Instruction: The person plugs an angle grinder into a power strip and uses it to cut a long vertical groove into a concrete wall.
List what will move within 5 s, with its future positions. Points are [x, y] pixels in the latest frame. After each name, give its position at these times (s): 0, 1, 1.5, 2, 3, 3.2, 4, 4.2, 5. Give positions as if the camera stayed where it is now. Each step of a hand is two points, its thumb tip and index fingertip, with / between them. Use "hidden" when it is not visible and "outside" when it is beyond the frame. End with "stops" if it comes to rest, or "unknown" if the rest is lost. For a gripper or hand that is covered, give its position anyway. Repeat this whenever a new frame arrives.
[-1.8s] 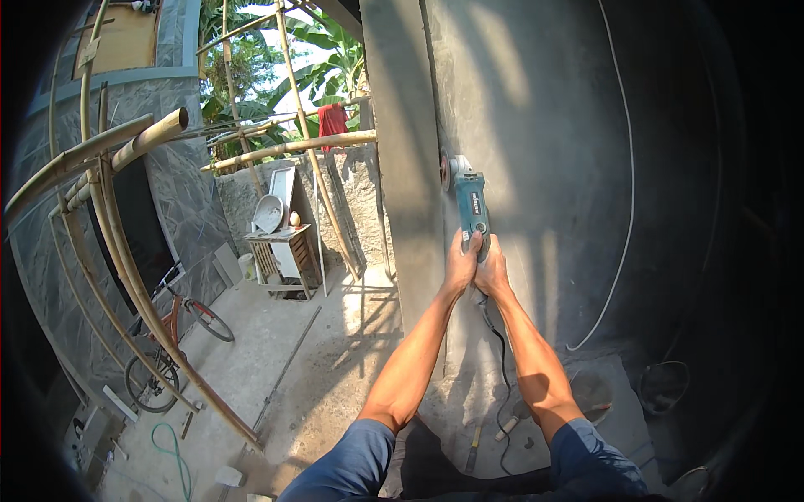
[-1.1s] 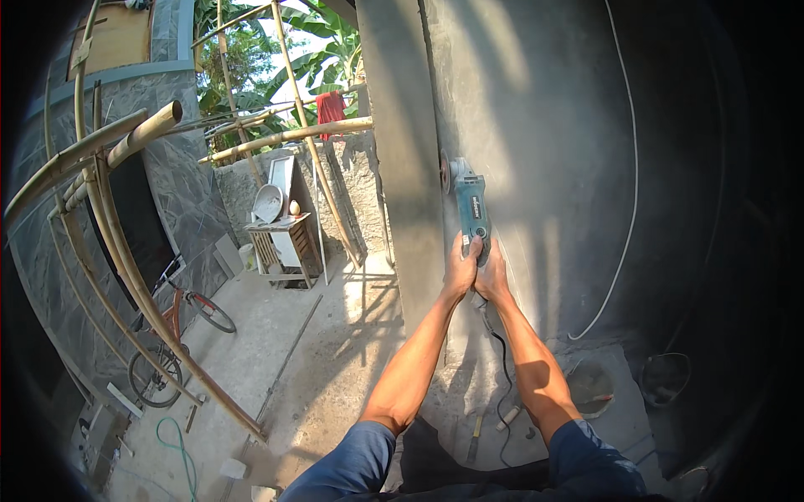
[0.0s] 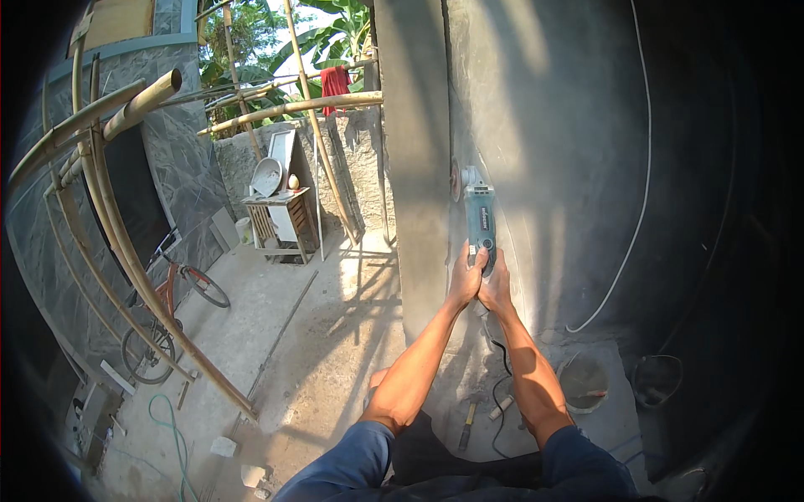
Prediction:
teal corded angle grinder: [480, 217] [475, 235] [478, 246] [477, 251] [476, 272] [477, 276] [474, 296] [474, 300] [471, 315]
left hand: [486, 248]/[483, 240] [479, 266]/[473, 255] [482, 275]/[476, 264] [482, 281]/[477, 272] [479, 301]/[473, 290] [478, 305]/[473, 294] [476, 322]/[472, 311] [475, 325]/[473, 315] [474, 340]/[470, 330]
right hand: [468, 268]/[485, 253] [467, 279]/[483, 269] [468, 291]/[484, 279] [467, 296]/[484, 285] [467, 313]/[479, 303] [468, 315]/[477, 308] [467, 329]/[475, 324] [467, 333]/[477, 329] [466, 344]/[473, 343]

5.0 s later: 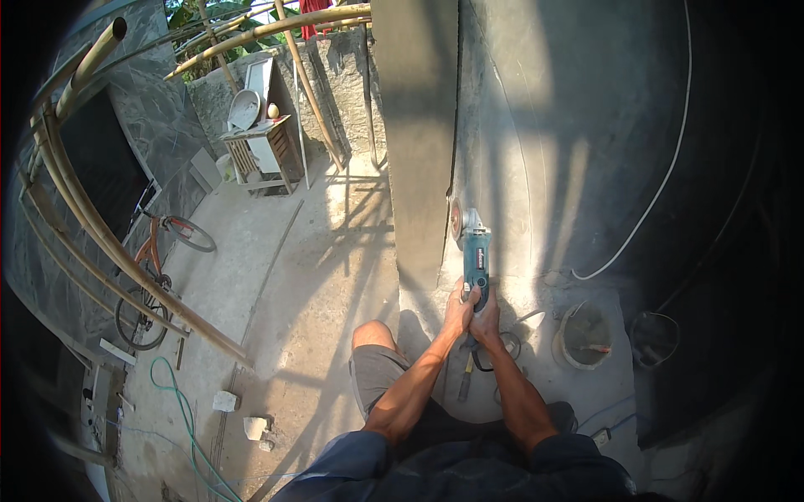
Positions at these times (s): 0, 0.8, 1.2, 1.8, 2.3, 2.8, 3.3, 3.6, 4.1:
teal corded angle grinder: [476, 256] [498, 162] [494, 164] [489, 182] [486, 196] [484, 210] [482, 215] [483, 222] [482, 232]
left hand: [479, 286]/[474, 273] [505, 203]/[493, 188] [501, 202]/[488, 188] [496, 217]/[486, 204] [493, 231]/[480, 216] [492, 244]/[479, 229] [489, 249]/[475, 235] [489, 256]/[475, 241] [487, 265]/[474, 251]
right hand: [471, 291]/[478, 288] [482, 225]/[497, 206] [479, 221]/[494, 206] [474, 235]/[493, 219] [474, 249]/[489, 234] [474, 261]/[489, 247] [478, 258]/[485, 251] [477, 267]/[485, 256] [472, 280]/[485, 268]

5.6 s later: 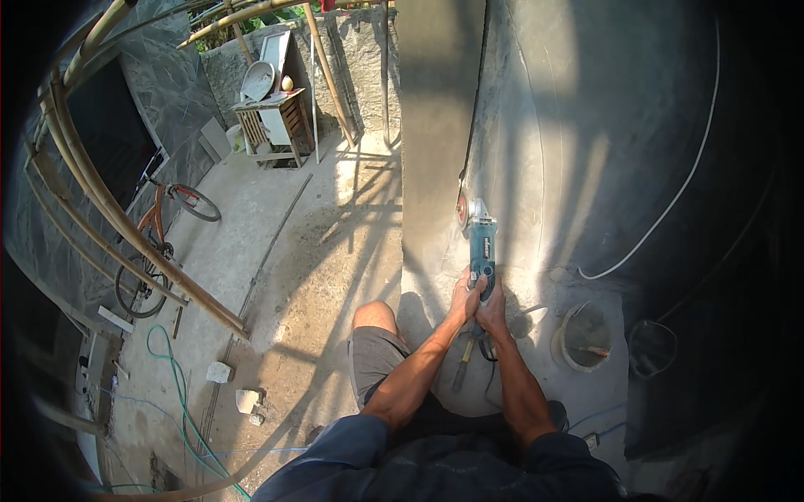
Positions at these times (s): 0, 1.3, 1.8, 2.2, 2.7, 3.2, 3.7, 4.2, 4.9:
teal corded angle grinder: [482, 247] [473, 262] [471, 268] [471, 274] [469, 278] [469, 281] [467, 285] stops
left hand: [484, 277]/[483, 266] [476, 290]/[476, 281] [474, 297]/[476, 290] [474, 299]/[475, 294] [472, 303]/[473, 296] [471, 306]/[470, 299] [471, 308]/[471, 305] [469, 312]/[470, 309] [467, 312]/[467, 311]
right hand: [474, 283]/[484, 276] [470, 293]/[476, 291] [469, 298]/[475, 298] [467, 304]/[474, 300] [463, 312]/[472, 305] [461, 314]/[472, 308] [464, 313]/[469, 312] stops

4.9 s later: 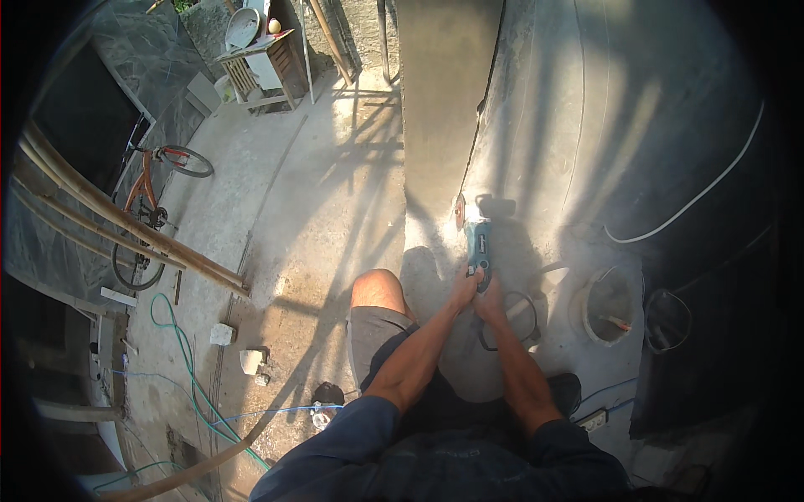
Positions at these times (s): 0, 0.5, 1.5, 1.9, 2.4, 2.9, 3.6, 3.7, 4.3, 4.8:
teal corded angle grinder: [477, 243] [475, 243] [470, 249] [474, 246] [472, 250] [469, 246] [481, 220] [486, 216] [536, 133] [629, 166]
left hand: [479, 268]/[478, 265] [479, 268]/[477, 266] [473, 272]/[475, 275] [471, 269]/[474, 275] [472, 269]/[475, 277] [471, 267]/[474, 274] [483, 248]/[484, 251] [487, 245]/[488, 248] [545, 180]/[532, 171] [615, 227]/[600, 186]
right hand: [473, 273]/[479, 270] [469, 276]/[478, 272] [464, 280]/[477, 281] [461, 278]/[476, 276] [461, 281]/[475, 280] [464, 276]/[476, 277] [474, 264]/[488, 257] [478, 261]/[492, 254] [519, 209]/[539, 187] [589, 235]/[603, 212]

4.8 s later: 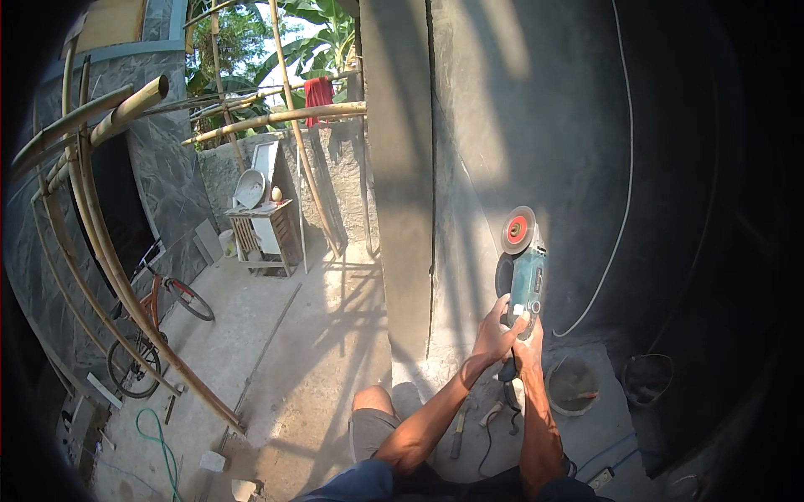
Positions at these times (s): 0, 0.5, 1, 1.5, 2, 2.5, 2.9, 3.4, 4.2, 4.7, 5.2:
teal corded angle grinder: [528, 276] [556, 303] [639, 289] [758, 315] hidden hidden hidden hidden hidden hidden hidden
left hand: [527, 316]/[515, 297] [528, 320]/[536, 330] [617, 377]/[602, 380] [743, 397]/[715, 405] unknown
right hand: [509, 326]/[520, 311] [545, 350]/[542, 356] [605, 435]/[605, 423] [679, 497]/[700, 464] unknown

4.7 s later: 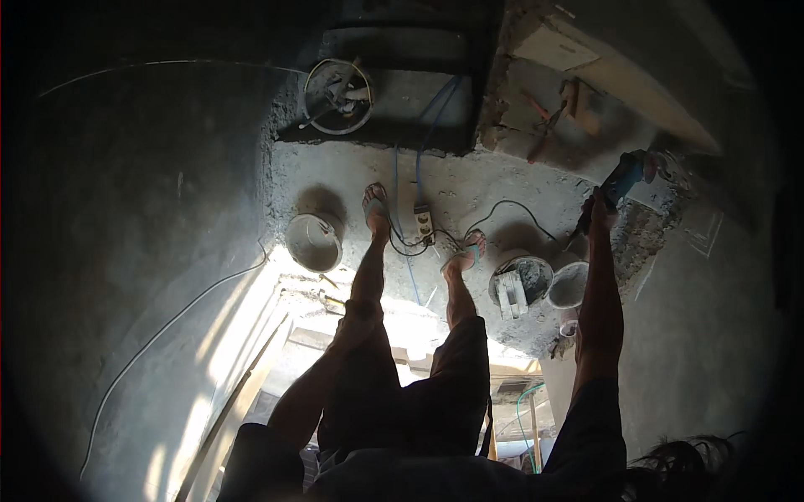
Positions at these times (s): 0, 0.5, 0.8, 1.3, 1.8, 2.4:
teal corded angle grinder: [621, 181] [609, 169] [603, 162] [607, 161] [576, 158] [576, 158]
left hand: [378, 313]/[352, 299] [387, 312]/[364, 309] [391, 306]/[371, 303] [390, 304]/[371, 299] [372, 300]/[359, 285] [413, 233]/[396, 226]
right hand: [595, 186]/[595, 195] [596, 169]/[591, 178] [599, 165]/[593, 171] [598, 177]/[606, 185] [442, 246]/[441, 252] [427, 245]/[431, 249]

